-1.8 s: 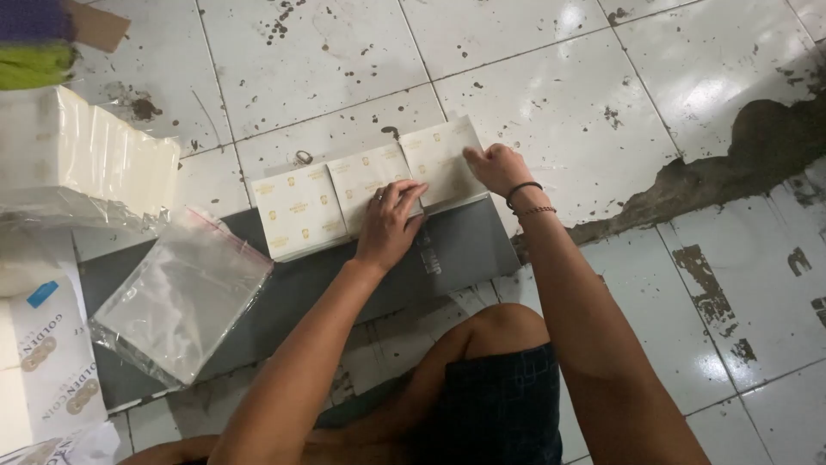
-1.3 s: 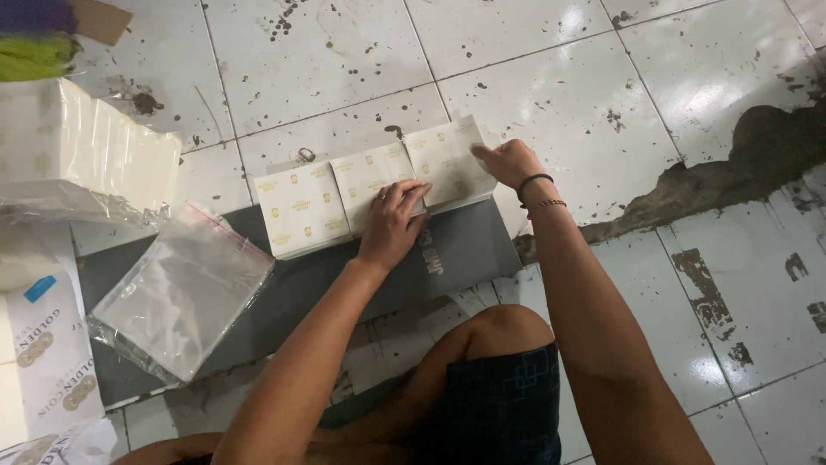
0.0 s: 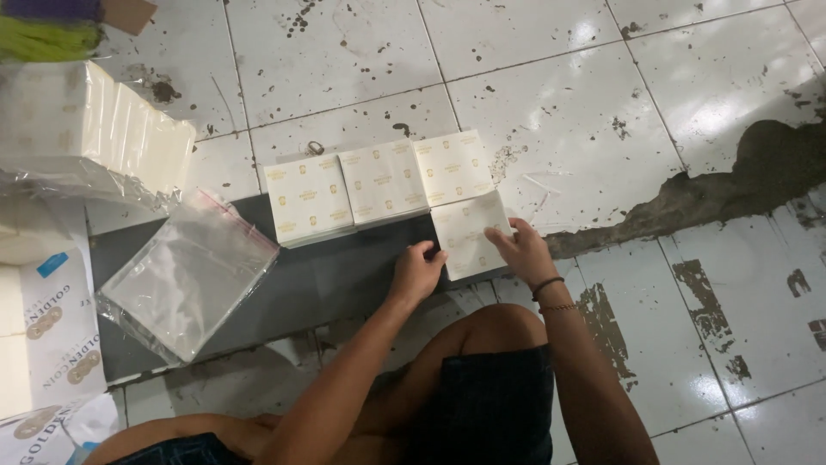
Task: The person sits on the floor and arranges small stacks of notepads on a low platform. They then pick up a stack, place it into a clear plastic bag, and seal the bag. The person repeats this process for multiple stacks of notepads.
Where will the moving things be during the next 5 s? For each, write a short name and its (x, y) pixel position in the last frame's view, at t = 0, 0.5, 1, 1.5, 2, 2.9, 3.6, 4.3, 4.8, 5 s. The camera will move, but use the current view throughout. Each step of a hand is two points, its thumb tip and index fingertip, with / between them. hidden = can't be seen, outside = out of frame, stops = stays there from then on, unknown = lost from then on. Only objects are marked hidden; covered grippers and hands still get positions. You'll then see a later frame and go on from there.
left hand: (446, 253)/(432, 245) (468, 253)/(434, 235) (477, 268)/(442, 218) (512, 278)/(490, 211) (519, 276)/(482, 209) (485, 276)/(487, 245) (483, 271)/(486, 248) (480, 269)/(489, 249) (477, 276)/(489, 248) (475, 279)/(488, 249)
right hand: (487, 228)/(500, 227) (498, 235)/(504, 220) (499, 237)/(505, 219) (466, 153)/(463, 131) (441, 148)/(436, 145) (469, 200)/(475, 194) (472, 202)/(483, 198) (474, 201)/(486, 200) stops

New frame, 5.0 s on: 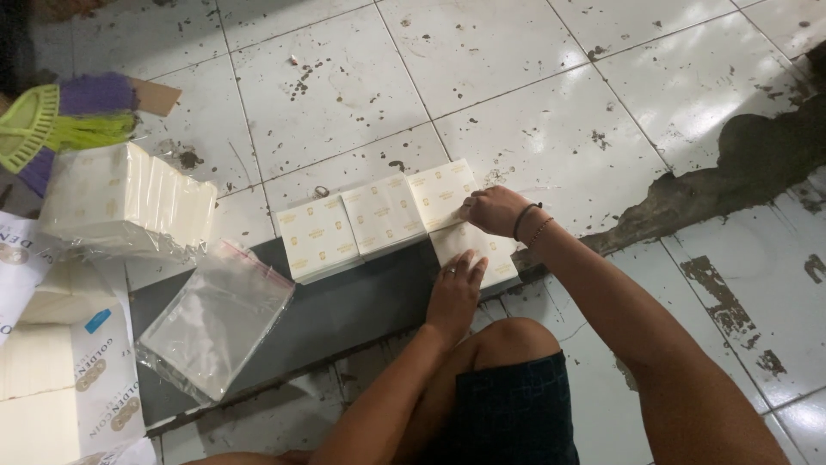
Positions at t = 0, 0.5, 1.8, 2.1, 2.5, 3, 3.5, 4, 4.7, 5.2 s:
cream printed paper sheet: hidden hidden hidden hidden (443, 192) (445, 193) (444, 193) (476, 253) (467, 252) (476, 251)
left hand: (476, 293)/(484, 262) (477, 290)/(484, 259) (471, 290)/(464, 257) (494, 296)/(468, 240) (505, 290)/(464, 224) (502, 287)/(464, 224) (499, 286)/(465, 239) (496, 315)/(464, 264) (474, 290)/(456, 257) (480, 253)/(456, 221)
right hand: (471, 219)/(480, 220) (482, 240)/(489, 239) (496, 256)/(501, 238) (499, 254)/(503, 228) (480, 237)/(467, 219) (471, 216)/(477, 218) (466, 215)/(475, 214) (504, 296)/(497, 285) (498, 253)/(501, 238) (498, 252)/(502, 238)

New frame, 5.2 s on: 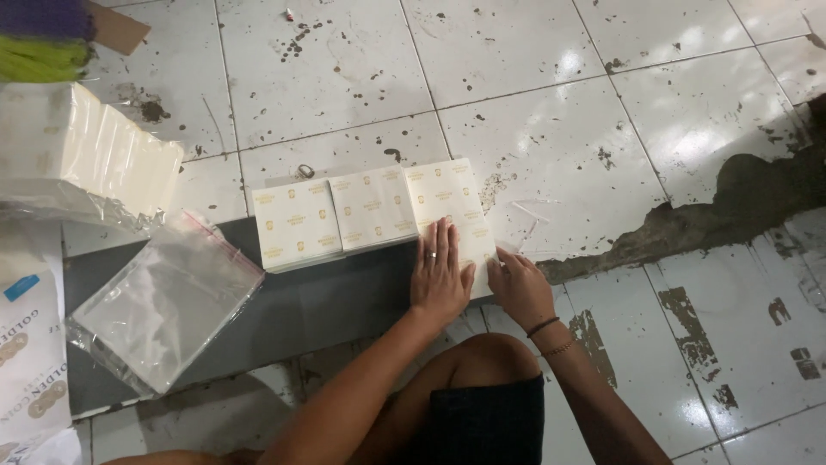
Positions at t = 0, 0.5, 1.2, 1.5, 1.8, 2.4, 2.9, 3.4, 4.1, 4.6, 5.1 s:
cream printed paper sheet: (470, 262) (470, 262) (470, 262) (470, 262) (470, 262) (470, 262) (471, 255) (447, 189) (442, 196) (437, 198) (439, 191)
left hand: (475, 265)/(453, 228) (475, 265)/(453, 227) (476, 266)/(454, 228) (476, 266)/(453, 227) (474, 265)/(452, 227) (475, 267)/(452, 227) (485, 276)/(454, 232) (488, 286)/(462, 244) (485, 269)/(453, 228) stops
right hand: (493, 266)/(498, 251) (466, 221)/(482, 211) (459, 220)/(482, 212) (461, 221)/(481, 203) (467, 227)/(464, 197) (462, 233)/(466, 227) (467, 223)/(462, 219) (447, 156)/(447, 153) (441, 170)/(439, 161) (435, 181)/(428, 163) (456, 223)/(449, 195)

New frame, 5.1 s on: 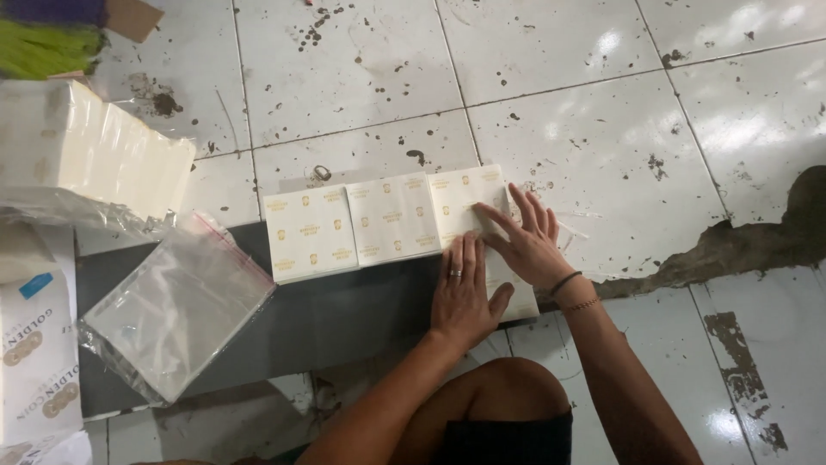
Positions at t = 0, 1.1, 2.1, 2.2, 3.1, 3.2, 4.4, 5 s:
stack of cream printed paper: (392, 218) (400, 220) (397, 220) (396, 220) (393, 237) (395, 248) (398, 343) (386, 335)
cream printed paper sheet: hidden hidden hidden hidden hidden hidden (407, 229) (420, 289)
left hand: (514, 289)/(481, 241) (395, 247)/(409, 260) (397, 241)/(406, 258) (397, 241)/(409, 257) (399, 261)/(404, 265) (399, 268)/(405, 268) (385, 358)/(377, 349) (349, 325)/(372, 329)
right hand: (484, 238)/(479, 206) (389, 178)/(385, 167) (382, 183)/(391, 187) (381, 182)/(391, 186) (374, 227)/(380, 206) (376, 241)/(381, 220) (401, 232)/(397, 192) (408, 273)/(415, 254)

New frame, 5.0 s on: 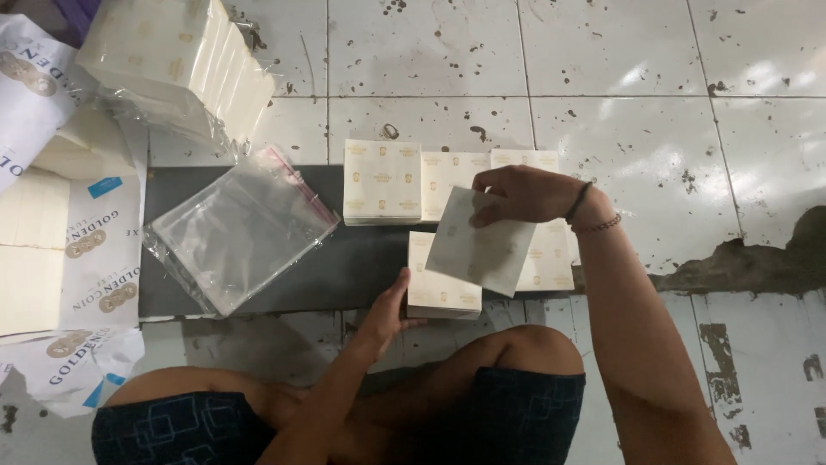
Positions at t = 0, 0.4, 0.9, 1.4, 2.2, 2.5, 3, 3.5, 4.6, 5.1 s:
stack of cream printed paper: (542, 258) (542, 258) (542, 258) (542, 258) (542, 258) (542, 258) (523, 252) (527, 251) (521, 258) (521, 258)
stack of cream printed paper: (443, 276) (442, 277) (425, 289) (440, 266) (441, 265) (446, 260) (456, 254) (463, 256) (458, 261) (458, 261)
cream printed paper sheet: (481, 240) (445, 270) (421, 290) hidden hidden hidden hidden hidden hidden hidden
left hand: (412, 262)/(416, 277) (438, 281)/(410, 273) (415, 311)/(411, 280) (417, 277)/(410, 243) (421, 277)/(404, 272) (440, 268)/(409, 267) (435, 257)/(416, 251) (459, 280)/(419, 232) (450, 297)/(437, 255) (448, 296)/(435, 255)
right hand: (476, 224)/(479, 210) (429, 261)/(422, 233) (469, 282)/(447, 279) (450, 280)/(462, 252) (461, 278)/(480, 256) (476, 289)/(490, 261) (555, 252)/(556, 246) (557, 262)/(571, 246) (454, 170)/(446, 147) (454, 170)/(449, 151)

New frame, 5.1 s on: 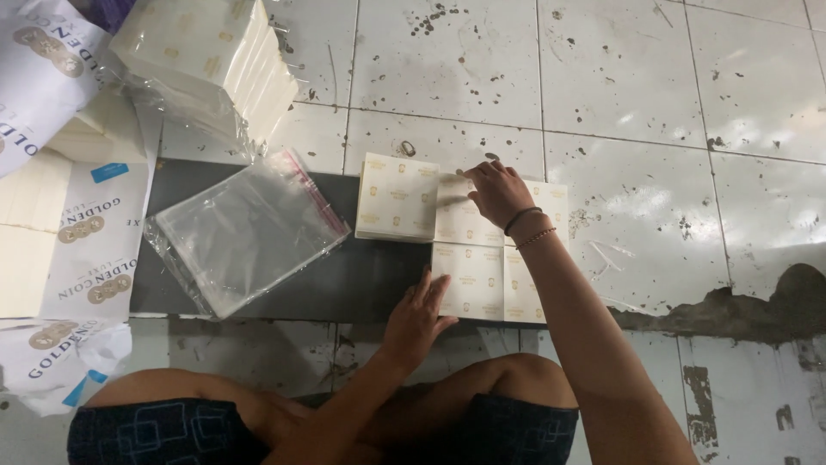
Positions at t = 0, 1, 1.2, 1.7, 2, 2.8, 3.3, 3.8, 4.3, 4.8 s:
cream printed paper sheet: (467, 208) (489, 263) (475, 292) (470, 283) stops
left hand: (455, 320)/(446, 278) (476, 333)/(428, 266) (444, 304)/(432, 283) (452, 327)/(449, 286) (457, 320)/(448, 278) (492, 333)/(470, 250) (490, 330)/(471, 251) (491, 329)/(467, 251) stops
right hand: (471, 195)/(468, 176) (496, 243)/(497, 233) (474, 268)/(474, 255) (567, 281)/(584, 265) (556, 298)/(562, 286) (476, 203)/(473, 178) (472, 190)/(469, 179) (473, 190)/(467, 170) (470, 245)/(468, 240) (475, 245)/(480, 242)

